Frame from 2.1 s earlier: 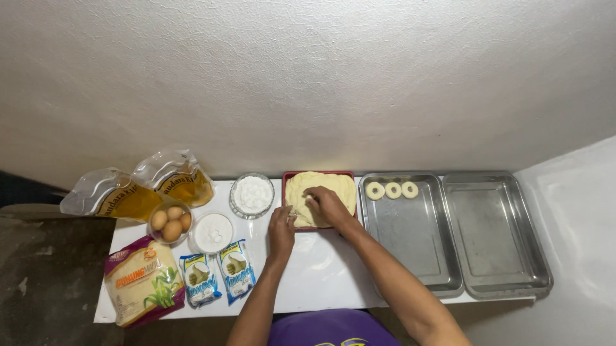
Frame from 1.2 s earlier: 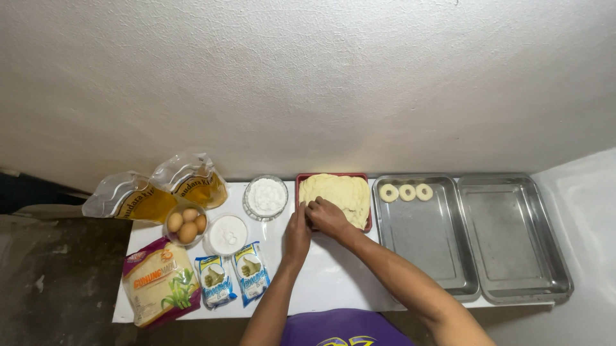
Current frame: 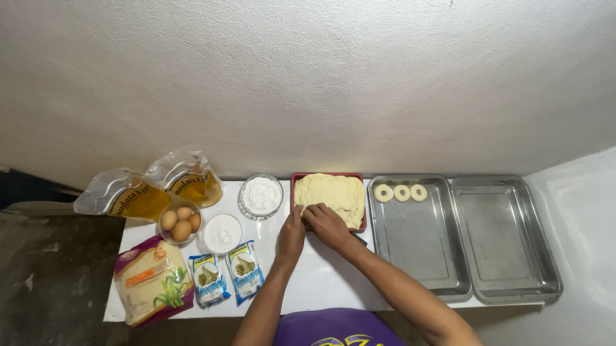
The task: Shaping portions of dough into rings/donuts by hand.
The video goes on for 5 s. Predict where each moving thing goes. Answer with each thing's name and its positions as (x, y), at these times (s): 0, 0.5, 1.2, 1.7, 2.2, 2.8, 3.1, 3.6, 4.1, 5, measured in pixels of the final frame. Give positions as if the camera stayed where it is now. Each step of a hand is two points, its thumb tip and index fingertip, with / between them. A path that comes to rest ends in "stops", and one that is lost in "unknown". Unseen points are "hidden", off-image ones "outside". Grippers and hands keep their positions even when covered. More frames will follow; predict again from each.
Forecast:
small dough portion: hidden hidden hidden hidden hidden (331, 234) (333, 234) (317, 223) stops
left hand: (299, 221)/(298, 206) (300, 223)/(302, 210) (298, 219)/(301, 211) (317, 227)/(313, 205) (313, 223)/(315, 210) stops
right hand: (308, 226)/(305, 212) (314, 223)/(308, 215) (331, 223)/(329, 214) (321, 223)/(319, 214) (320, 224)/(320, 219) (325, 236)/(326, 227) (326, 235)/(329, 226) (312, 222)/(328, 227) (315, 226)/(321, 226) (315, 218)/(321, 226)

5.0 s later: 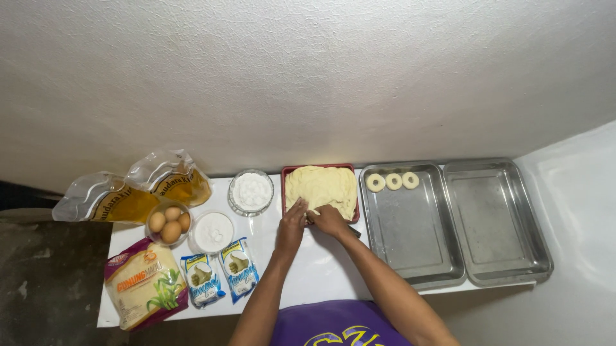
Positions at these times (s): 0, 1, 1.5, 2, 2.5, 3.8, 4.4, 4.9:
small dough portion: (314, 213) (326, 229) (341, 236) (335, 233) (330, 241) (312, 259) (312, 264) hidden
left hand: (302, 218)/(307, 202) (299, 217)/(305, 202) (290, 206)/(297, 196) (339, 239)/(338, 221) (326, 234)/(333, 226) (315, 239)/(322, 251) (319, 243)/(318, 261) (318, 241)/(312, 261)
right hand: (308, 212)/(315, 219) (317, 226)/(317, 233) (342, 222)/(335, 227) (342, 222)/(332, 225) (340, 226)/(328, 227) (338, 249)/(332, 248) stops

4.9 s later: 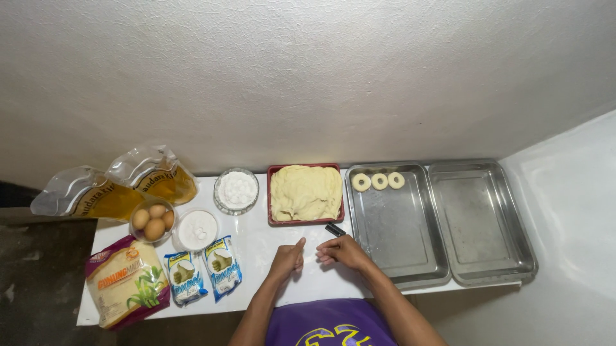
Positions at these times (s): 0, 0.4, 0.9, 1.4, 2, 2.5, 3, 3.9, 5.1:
left hand: (304, 239)/(297, 259) (302, 238)/(296, 260) (295, 240)/(298, 235) (289, 219)/(286, 202) (291, 212)/(291, 206) (289, 211)/(290, 206) (299, 212)/(316, 224) (293, 215)/(298, 227) (322, 234)/(332, 210)
right hand: (323, 249)/(318, 248) (322, 242)/(318, 243) (314, 200)/(308, 193) (288, 211)/(289, 204) (300, 217)/(302, 211) (314, 227)/(316, 221) (311, 247)/(317, 216) (328, 229)/(336, 221) (338, 220)/(341, 214)

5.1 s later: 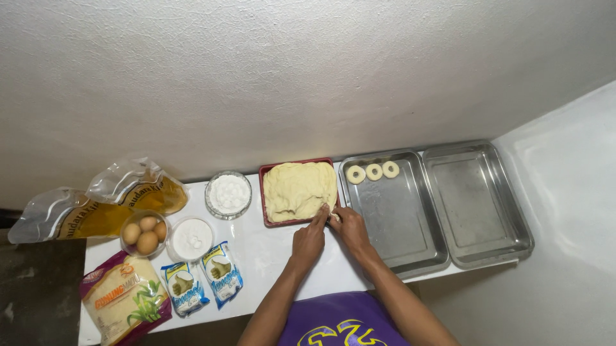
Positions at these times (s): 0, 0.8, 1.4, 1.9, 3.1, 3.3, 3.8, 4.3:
small dough portion: hidden (313, 233) (308, 236) (304, 239) hidden hidden (319, 246) (310, 245)
left hand: (316, 232)/(325, 206) (308, 214)/(323, 219) (310, 214)/(310, 229) (308, 213)/(306, 232) (325, 222)/(314, 198) (316, 232)/(308, 213) (326, 256)/(321, 228) (314, 240)/(313, 230)
right hand: (331, 217)/(334, 210) (324, 249)/(324, 228) (311, 273)/(306, 242) (314, 269)/(307, 237) (325, 217)/(313, 237) (347, 208)/(349, 234) (321, 239)/(315, 233) (326, 218)/(332, 209)

